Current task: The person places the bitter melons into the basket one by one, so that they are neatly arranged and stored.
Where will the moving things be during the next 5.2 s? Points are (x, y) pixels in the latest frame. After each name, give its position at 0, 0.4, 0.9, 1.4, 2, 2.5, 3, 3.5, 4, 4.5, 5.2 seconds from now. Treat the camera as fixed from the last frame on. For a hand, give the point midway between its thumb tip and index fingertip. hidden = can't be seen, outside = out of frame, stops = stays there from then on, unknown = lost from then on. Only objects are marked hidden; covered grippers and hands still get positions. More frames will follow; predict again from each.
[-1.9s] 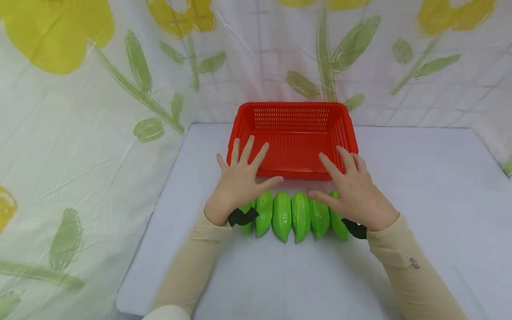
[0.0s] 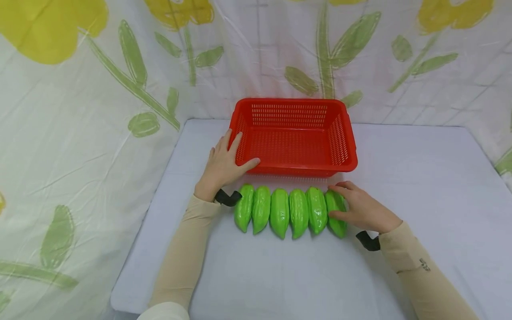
green bitter melon: (336, 213) (337, 213) (337, 212) (339, 208) (341, 192) (340, 173) (334, 155) (310, 140) (283, 136) (260, 136) (253, 139)

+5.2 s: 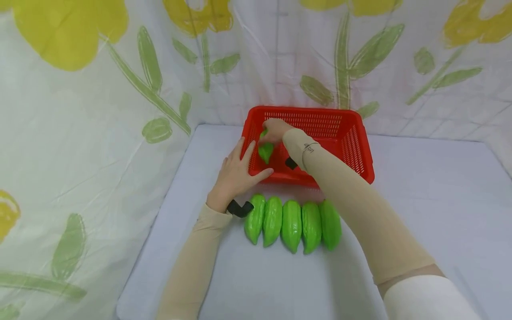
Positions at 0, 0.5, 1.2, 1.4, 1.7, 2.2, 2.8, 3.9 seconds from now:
right hand: (257, 135) (253, 140) (254, 143) (254, 142) (256, 137) (258, 130) (266, 130) (298, 145)

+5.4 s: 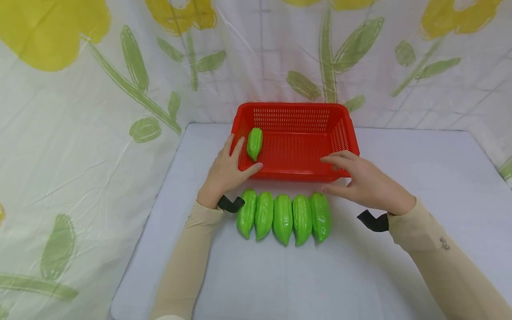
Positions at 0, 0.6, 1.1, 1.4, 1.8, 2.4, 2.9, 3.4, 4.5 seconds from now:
right hand: (319, 176) (315, 198) (310, 206) stops

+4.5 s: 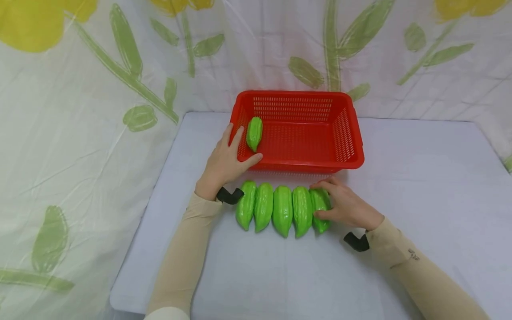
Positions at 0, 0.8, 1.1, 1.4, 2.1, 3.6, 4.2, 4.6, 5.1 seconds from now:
green bitter melon: (321, 210) (325, 207) (326, 198) (324, 185) (308, 154) (276, 125) (272, 133) (270, 136) (269, 136)
right hand: (310, 202) (315, 196) (315, 187) (313, 175) (298, 145) (266, 118) (261, 126) stops

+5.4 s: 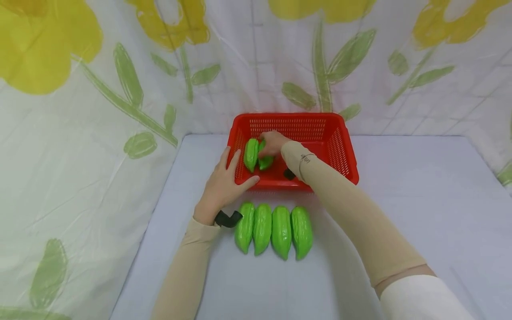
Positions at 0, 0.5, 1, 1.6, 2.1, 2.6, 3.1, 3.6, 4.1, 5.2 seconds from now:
right hand: (255, 147) (256, 146) (261, 138) (269, 141) (282, 149) (289, 170) (289, 198) (291, 222) stops

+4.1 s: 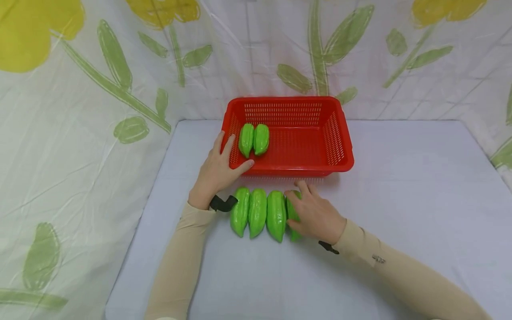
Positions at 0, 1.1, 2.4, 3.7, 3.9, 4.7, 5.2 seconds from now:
green bitter melon: (294, 216) (294, 215) (292, 207) (293, 172) (292, 163) (287, 141) (284, 134)
right hand: (284, 209) (284, 209) (280, 201) (283, 162) (282, 153) (276, 132) (273, 125)

